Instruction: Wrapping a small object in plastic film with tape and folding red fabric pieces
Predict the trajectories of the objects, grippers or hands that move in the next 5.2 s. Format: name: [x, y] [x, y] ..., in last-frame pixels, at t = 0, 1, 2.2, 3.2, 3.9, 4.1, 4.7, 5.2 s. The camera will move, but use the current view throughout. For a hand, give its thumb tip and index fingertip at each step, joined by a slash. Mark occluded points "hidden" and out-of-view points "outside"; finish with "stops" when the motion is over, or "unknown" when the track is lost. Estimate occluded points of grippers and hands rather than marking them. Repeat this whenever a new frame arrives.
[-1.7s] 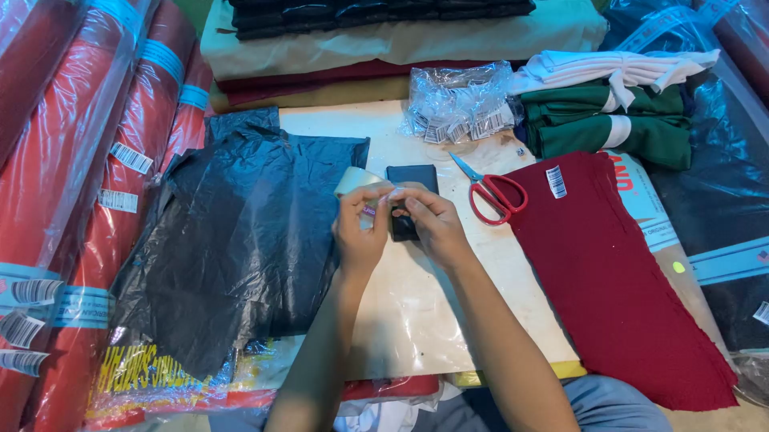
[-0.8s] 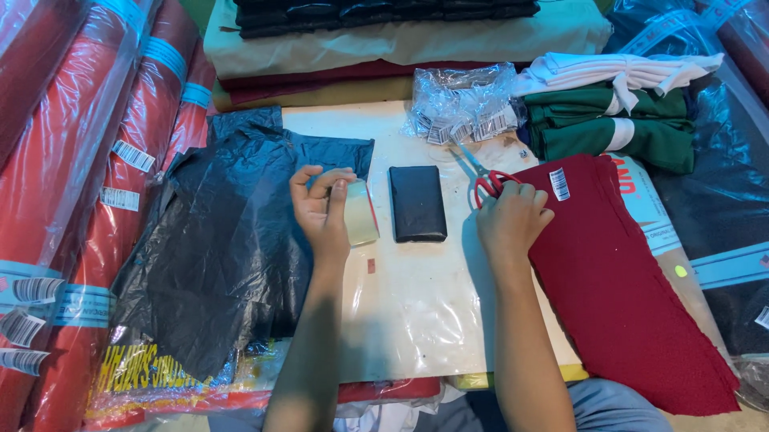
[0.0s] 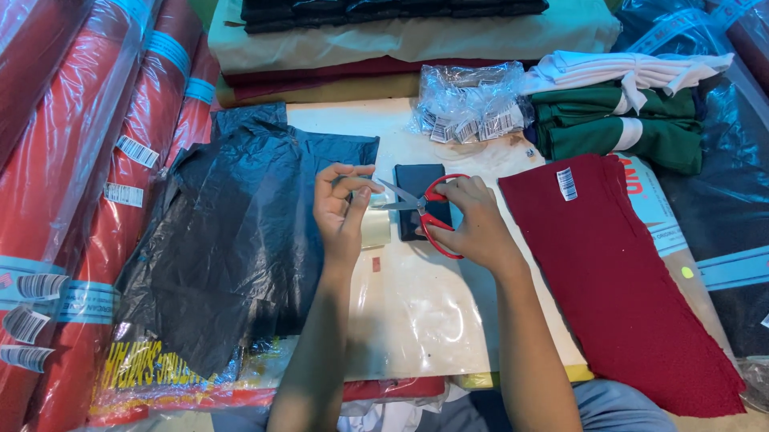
roll of clear tape: [374, 224] [373, 228] [357, 186] [314, 198] stops
red-handled scissors: [423, 206] [419, 210] [463, 182] [497, 193] stops
small black plastic-wrapped package: [422, 202] [422, 202] [422, 202] [416, 199] [431, 211] [428, 211] [411, 245] [425, 244]
left hand: [369, 189]/[351, 170] [371, 196]/[354, 176] [368, 184]/[348, 157] [398, 204]/[379, 161] [393, 198]/[361, 157] [384, 188]/[365, 164] [379, 193]/[367, 182] [410, 200]/[370, 163]
right hand: [426, 232]/[430, 193] [425, 225]/[426, 201] [457, 190]/[471, 179] [420, 237]/[408, 193] [461, 182]/[468, 168] [455, 183]/[467, 166] [420, 225]/[414, 205] [427, 206]/[434, 187]

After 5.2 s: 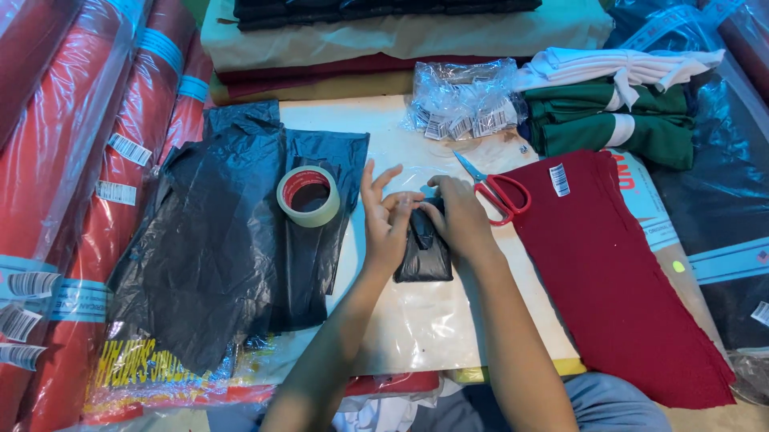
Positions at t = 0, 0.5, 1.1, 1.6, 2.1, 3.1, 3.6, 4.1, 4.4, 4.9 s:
small black plastic-wrapped package: [423, 242] [425, 245] [409, 206] [408, 204] [411, 204] [418, 209] stops
left hand: [407, 198]/[367, 161] [411, 198]/[377, 162] [411, 202]/[369, 165] [415, 193]/[378, 154] [405, 196]/[370, 155] [413, 208]/[394, 156] [396, 226]/[395, 163] [399, 232]/[391, 163] [394, 226]/[387, 166] [400, 210]/[380, 167]
right hand: [425, 205]/[431, 185] [425, 216]/[432, 188] [409, 177]/[420, 165] [415, 214]/[414, 204] [423, 178]/[419, 168] [443, 176]/[441, 182] [431, 203]/[431, 208] [430, 209]/[430, 212] [431, 213]/[429, 219] [432, 213]/[426, 220]

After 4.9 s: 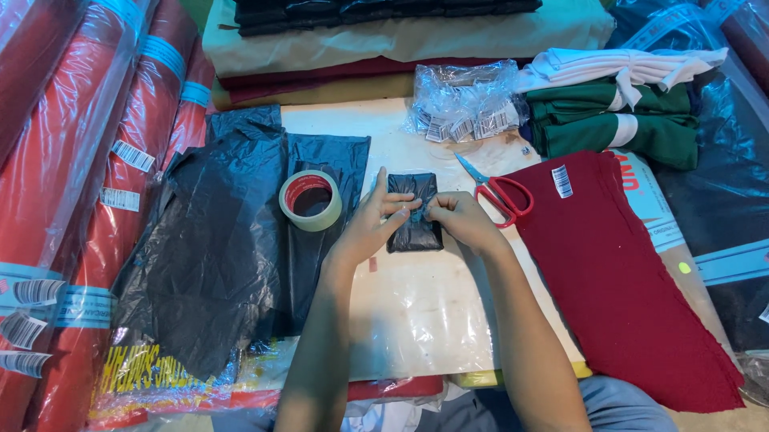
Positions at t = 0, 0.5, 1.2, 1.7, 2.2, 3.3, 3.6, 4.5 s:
small black plastic-wrapped package: [415, 212] [414, 213] [413, 213] [413, 213] [413, 210] [405, 191] [413, 186] [409, 178]
left hand: [399, 211]/[379, 169] [398, 201]/[377, 170] [398, 202]/[375, 166] [402, 213]/[379, 161] [401, 212]/[384, 160] [404, 196]/[356, 153] [412, 206]/[377, 164] [405, 205]/[375, 162]
right hand: [431, 214]/[425, 221] [430, 214]/[427, 222] [413, 221]/[431, 228] [410, 218]/[441, 221] [419, 207]/[440, 220] [411, 194]/[416, 194] [417, 187]/[421, 193] [419, 194]/[422, 196]

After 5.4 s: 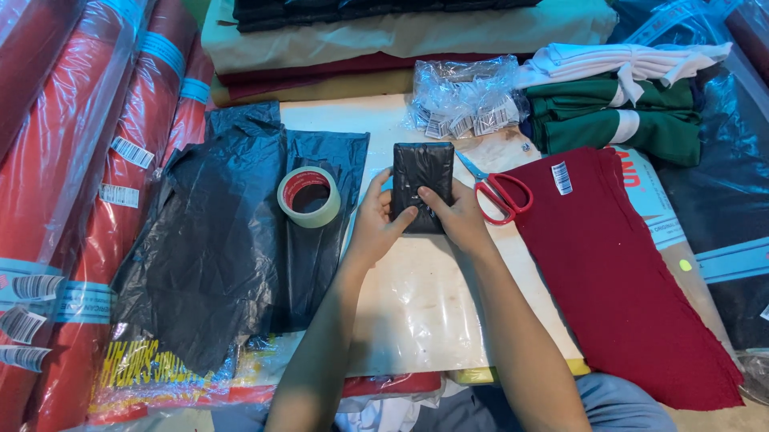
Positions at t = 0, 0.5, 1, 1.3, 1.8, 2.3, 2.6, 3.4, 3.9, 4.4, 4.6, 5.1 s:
small black plastic-wrapped package: [423, 187] [416, 192] [416, 191] [418, 192] [395, 190] [391, 187] [416, 195] [408, 189] [406, 197] [419, 197] [414, 194] [414, 191]
left hand: [415, 210]/[391, 169] [404, 196]/[407, 192] [403, 193]/[404, 187] [409, 202]/[405, 186] [392, 196]/[390, 178] [372, 186]/[360, 167] [396, 187]/[391, 156] [403, 198]/[399, 173] [396, 198]/[373, 157] [381, 186]/[389, 179] [374, 180]/[388, 175] [393, 193]/[393, 182]
right hand: [418, 191]/[422, 193] [419, 188]/[420, 202] [414, 191]/[417, 198] [419, 191]/[422, 198] [391, 211]/[400, 179] [423, 193]/[424, 174] [440, 181]/[452, 153] [409, 200]/[408, 174] [421, 192]/[436, 162] [452, 182]/[471, 156] [448, 176]/[441, 175] [441, 176]/[434, 172]

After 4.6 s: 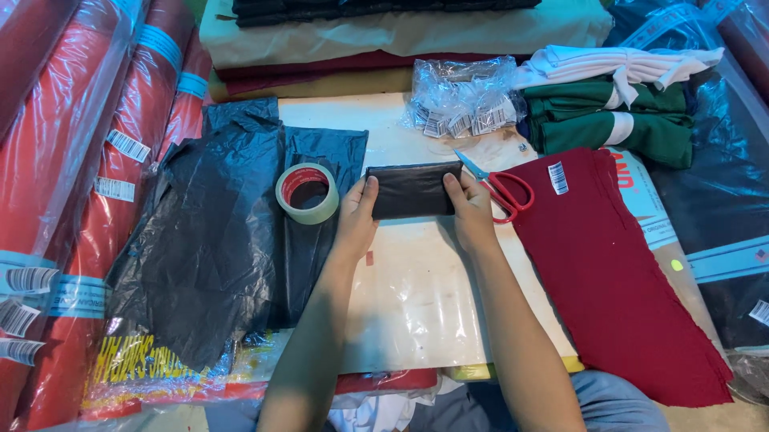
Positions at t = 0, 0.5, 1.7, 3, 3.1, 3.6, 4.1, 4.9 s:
small black plastic-wrapped package: [413, 191] [413, 188] [410, 227] [411, 226] [411, 220] [414, 218] [415, 219] [418, 223]
left hand: [373, 177]/[387, 172] [392, 190]/[392, 179] [386, 184]/[398, 173] [372, 181]/[394, 171] [379, 184]/[379, 160] [368, 183]/[377, 165] [362, 183]/[382, 172] [414, 206]/[394, 173]
right hand: [448, 173]/[440, 172] [441, 173]/[434, 169] [422, 189]/[406, 185] [429, 184]/[413, 186] [427, 183]/[432, 162] [383, 215]/[403, 181] [379, 216]/[401, 180] [452, 176]/[452, 160]

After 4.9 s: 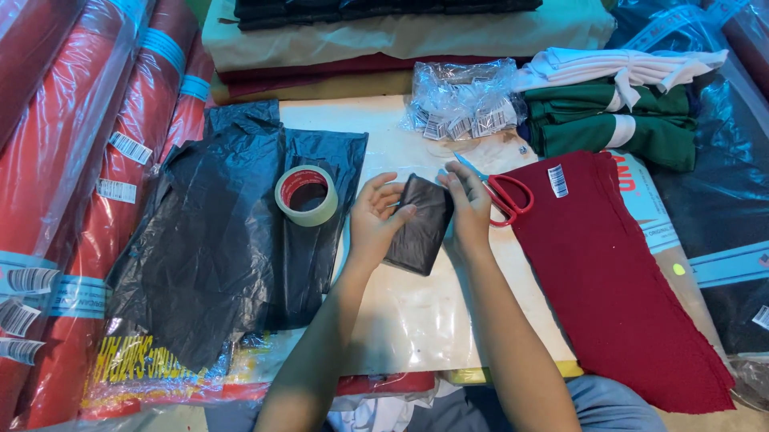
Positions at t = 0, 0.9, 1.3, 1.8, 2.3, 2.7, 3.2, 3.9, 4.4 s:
small black plastic-wrapped package: [418, 224] [408, 217] [405, 219] [411, 216] [410, 213] [406, 213] [407, 213] [416, 216] [427, 234]
white barcode sticker: [558, 181] [558, 181] [558, 181] [558, 181] [558, 181] [558, 181] [558, 181] [551, 170] [469, 200]
left hand: [414, 207]/[394, 175] [401, 194]/[390, 171] [395, 197]/[384, 176] [406, 192]/[387, 176] [402, 187]/[395, 171] [398, 188]/[392, 169] [399, 189]/[389, 165] [405, 194]/[389, 166] [429, 211]/[419, 166]
right hand: [452, 178]/[452, 161] [422, 192]/[427, 176] [408, 186]/[410, 192] [413, 207]/[416, 196] [422, 201]/[427, 189] [420, 203]/[426, 188] [443, 193]/[443, 180] [555, 177]/[558, 177] [470, 203]/[465, 205]

